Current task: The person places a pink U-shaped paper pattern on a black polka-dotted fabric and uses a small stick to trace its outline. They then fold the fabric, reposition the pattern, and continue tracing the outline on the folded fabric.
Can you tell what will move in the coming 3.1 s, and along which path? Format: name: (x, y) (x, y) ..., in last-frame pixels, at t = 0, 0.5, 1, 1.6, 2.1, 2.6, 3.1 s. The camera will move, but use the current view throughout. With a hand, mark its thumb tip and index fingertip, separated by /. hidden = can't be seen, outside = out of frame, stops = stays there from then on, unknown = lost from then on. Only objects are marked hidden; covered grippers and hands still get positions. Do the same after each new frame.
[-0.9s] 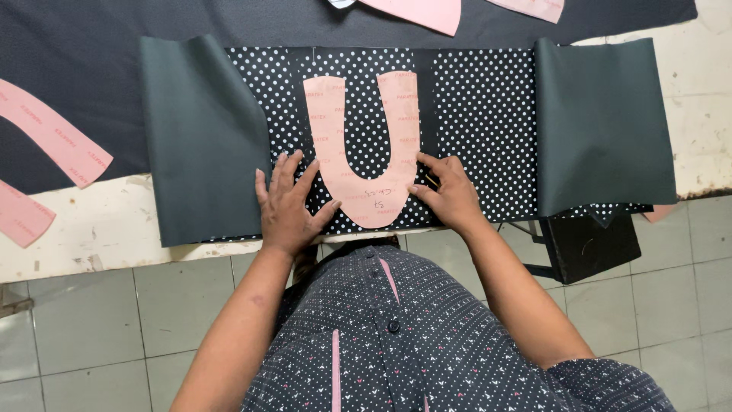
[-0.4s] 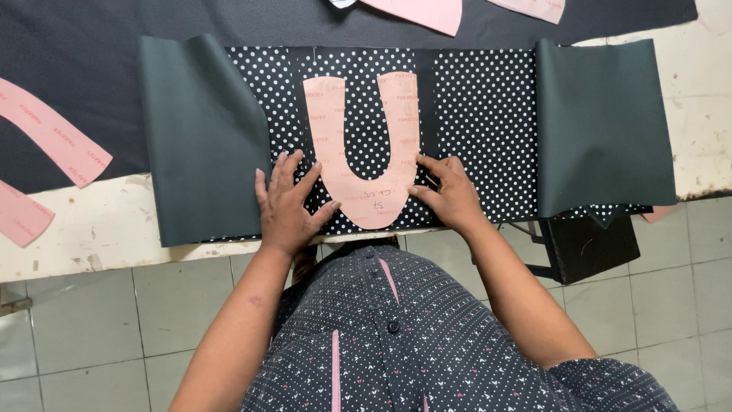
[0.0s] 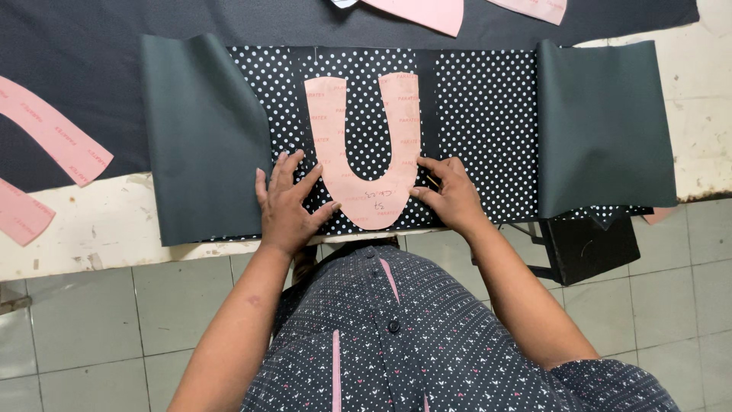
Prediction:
small yellow tracing stick: (433, 181) (435, 186) (433, 163) (435, 102) (435, 192) (433, 190) (431, 187)
left hand: (339, 208)/(321, 171) (343, 214)/(332, 182) (359, 234)/(326, 175) stops
right hand: (412, 193)/(419, 162) (414, 200)/(423, 162) (417, 174)/(424, 149) (414, 134)/(422, 87) (415, 212)/(434, 171) (405, 218)/(422, 178) (414, 190)/(424, 178)

